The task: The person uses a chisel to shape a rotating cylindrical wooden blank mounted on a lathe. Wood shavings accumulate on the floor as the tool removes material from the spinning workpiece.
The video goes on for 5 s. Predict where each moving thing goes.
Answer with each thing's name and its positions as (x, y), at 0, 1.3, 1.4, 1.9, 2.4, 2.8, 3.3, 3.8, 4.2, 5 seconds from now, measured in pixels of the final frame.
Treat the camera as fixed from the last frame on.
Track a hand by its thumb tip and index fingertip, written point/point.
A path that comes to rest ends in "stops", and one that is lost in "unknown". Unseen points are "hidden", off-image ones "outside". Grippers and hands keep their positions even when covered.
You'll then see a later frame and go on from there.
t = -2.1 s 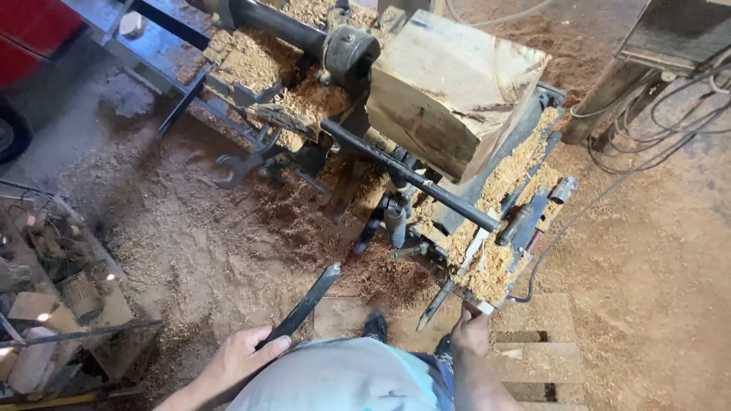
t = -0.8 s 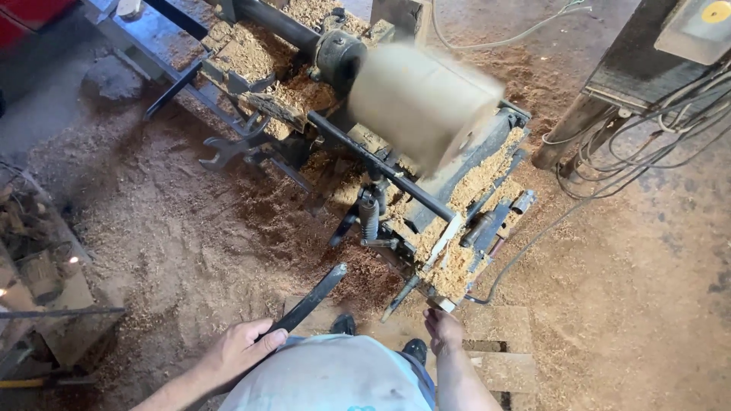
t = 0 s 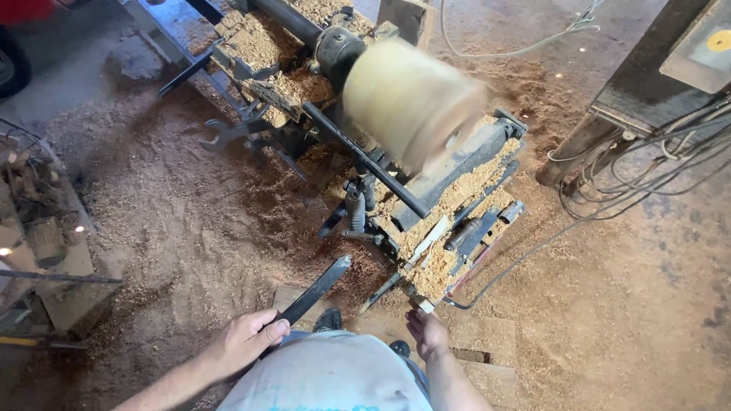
long dark metal chisel: (297, 309) (319, 272) (323, 265) (332, 258) (349, 257) (347, 247) (347, 244) stops
left hand: (283, 326)/(282, 339) (308, 278)/(313, 299) (312, 271)/(315, 292) (325, 268)/(327, 288) (339, 265)/(341, 288) (338, 256)/(333, 288) (339, 253)/(333, 284) stops
right hand: (422, 312)/(415, 307) (380, 313)/(384, 311) (341, 291)/(343, 268) (333, 238)/(336, 238) (366, 247)/(365, 233) (366, 243)/(362, 229) (363, 241)/(361, 226) (366, 238)/(361, 223) (364, 239)/(360, 223) (360, 234)/(355, 220)

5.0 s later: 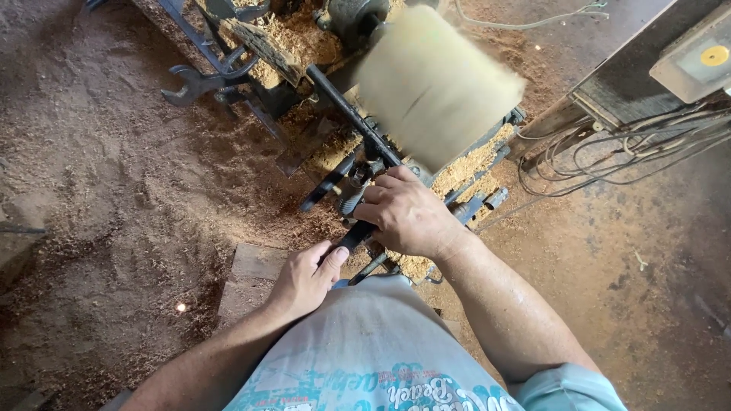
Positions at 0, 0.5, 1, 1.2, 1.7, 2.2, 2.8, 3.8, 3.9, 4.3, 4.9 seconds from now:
long dark metal chisel: (352, 239) (353, 236) (356, 236) (357, 233) (357, 234) (356, 231) (355, 230) (351, 230) (350, 230) (349, 226) (344, 222)
left hand: (341, 250)/(334, 279) (346, 249)/(332, 279) (343, 251)/(333, 273) (344, 247)/(336, 271) (346, 248)/(334, 280) (342, 243)/(334, 271) (342, 240)/(329, 269) (339, 243)/(331, 275) (339, 241)/(330, 274) (336, 240)/(327, 273) (331, 235)/(329, 261)
right hand: (370, 234)/(367, 219) (373, 240)/(372, 224) (383, 225)/(370, 225) (385, 224)/(377, 227) (374, 234)/(373, 219) (372, 235)/(373, 218) (373, 233)/(374, 217) (371, 229)/(368, 215) (371, 228)/(367, 213) (368, 227)/(362, 210) (364, 221)/(356, 206)

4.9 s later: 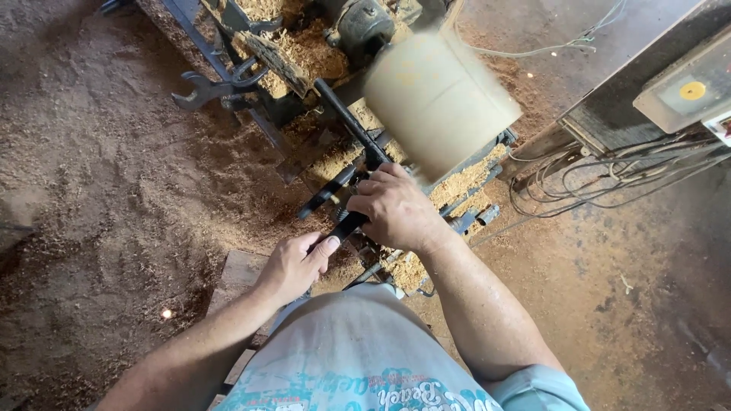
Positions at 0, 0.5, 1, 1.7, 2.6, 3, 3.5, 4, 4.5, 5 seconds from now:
long dark metal chisel: (345, 227) (342, 222) (338, 218) (332, 210) (324, 198) (320, 192) (316, 188) (314, 185) (313, 181) (310, 178)
left hand: (332, 239)/(328, 265) (328, 235)/(323, 263) (324, 231)/(320, 257) (319, 224)/(316, 250) (309, 210)/(310, 227) (305, 208)/(309, 227) (300, 203)/(301, 221) (299, 197)/(299, 218) (296, 195)/(296, 214) (294, 192)/(295, 207)
right hand: (363, 228)/(357, 213) (359, 226)/(350, 207) (352, 219)/(347, 203) (349, 212)/(344, 195) (339, 200)/(336, 185) (335, 196)/(331, 179) (330, 192)/(327, 177) (328, 190)/(325, 173) (328, 183)/(324, 169) (326, 181)/(323, 166)

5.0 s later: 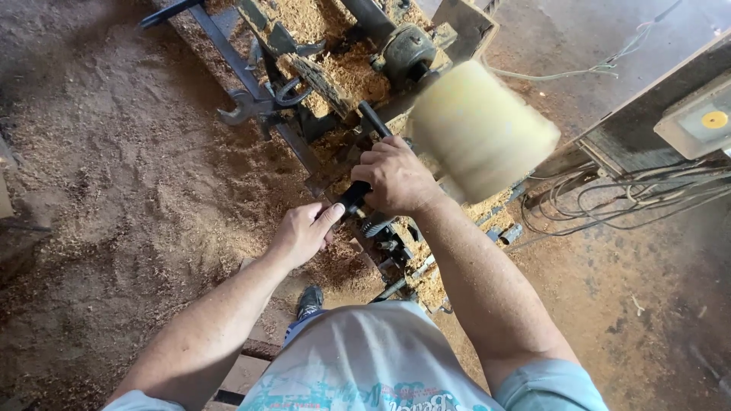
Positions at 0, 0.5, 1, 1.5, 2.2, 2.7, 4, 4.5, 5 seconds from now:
long dark metal chisel: (352, 195) (349, 190) (345, 184) (343, 180) (339, 180) (340, 179) (342, 180) stops
left hand: (338, 208)/(335, 223) (335, 202)/(332, 226) (330, 197)/(328, 221) (328, 194)/(326, 217) (327, 191)/(325, 213) (327, 190)/(323, 212) (329, 192)/(322, 215) stops
right hand: (366, 198)/(364, 184) (364, 193)/(361, 178) (359, 190)/(355, 176) (357, 186)/(354, 172) (356, 181)/(352, 168) (355, 182)/(352, 168) (355, 182)/(351, 170) (357, 187)/(355, 171) (358, 188)/(356, 173)

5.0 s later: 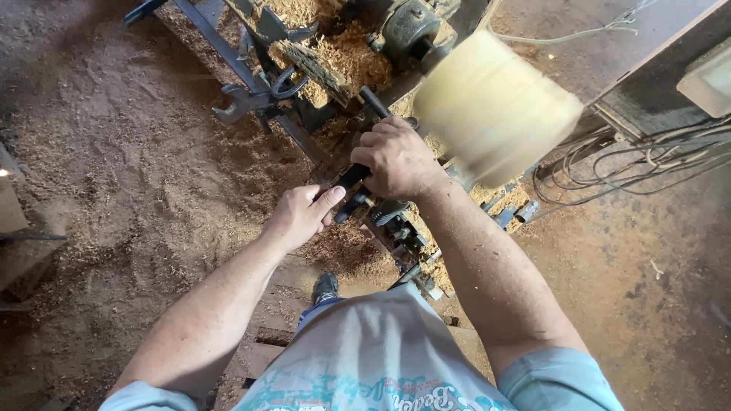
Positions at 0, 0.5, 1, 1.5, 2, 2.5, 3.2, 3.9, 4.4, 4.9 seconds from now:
long dark metal chisel: (351, 177) (354, 181) (357, 186) (358, 188) (359, 189) (362, 194) (364, 196) stops
left hand: (339, 191)/(333, 216) (342, 194)/(338, 214) (344, 196)/(336, 221) (345, 198)/(338, 225) (346, 198)/(339, 223) (350, 204)/(342, 230) (352, 205)/(343, 235) (355, 208)/(348, 235) stops
right hand: (366, 180)/(362, 166) (368, 182)/(365, 167) (372, 189)/(368, 172) (371, 192)/(369, 177) (372, 190)/(371, 177) (373, 196)/(374, 181) (377, 200)/(376, 185) stops

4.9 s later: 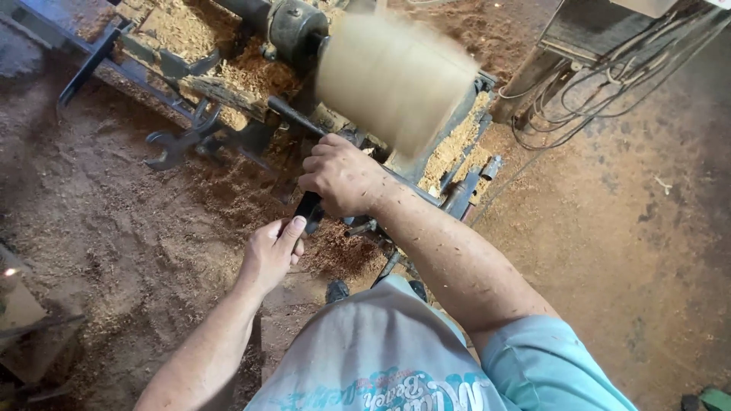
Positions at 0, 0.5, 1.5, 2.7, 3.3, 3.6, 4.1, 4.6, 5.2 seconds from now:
long dark metal chisel: (307, 205) (310, 207) (313, 209) (314, 212) (316, 215) (316, 214) (318, 215) (321, 217) (324, 220)
left hand: (298, 219)/(304, 244) (299, 222)/(305, 246) (303, 223)/(309, 248) (305, 225)/(309, 249) (309, 228)/(311, 252) (308, 227)/(310, 250) (309, 227)/(313, 250) (312, 230)/(315, 253) (315, 232)/(317, 256)
right hand: (324, 204)/(314, 190) (327, 208)/(318, 194) (328, 211)/(321, 195) (327, 214)/(324, 196) (334, 213)/(329, 199) (335, 212)/(328, 198) (335, 212)/(328, 199) (338, 216)/(331, 202) (341, 219)/(334, 204)

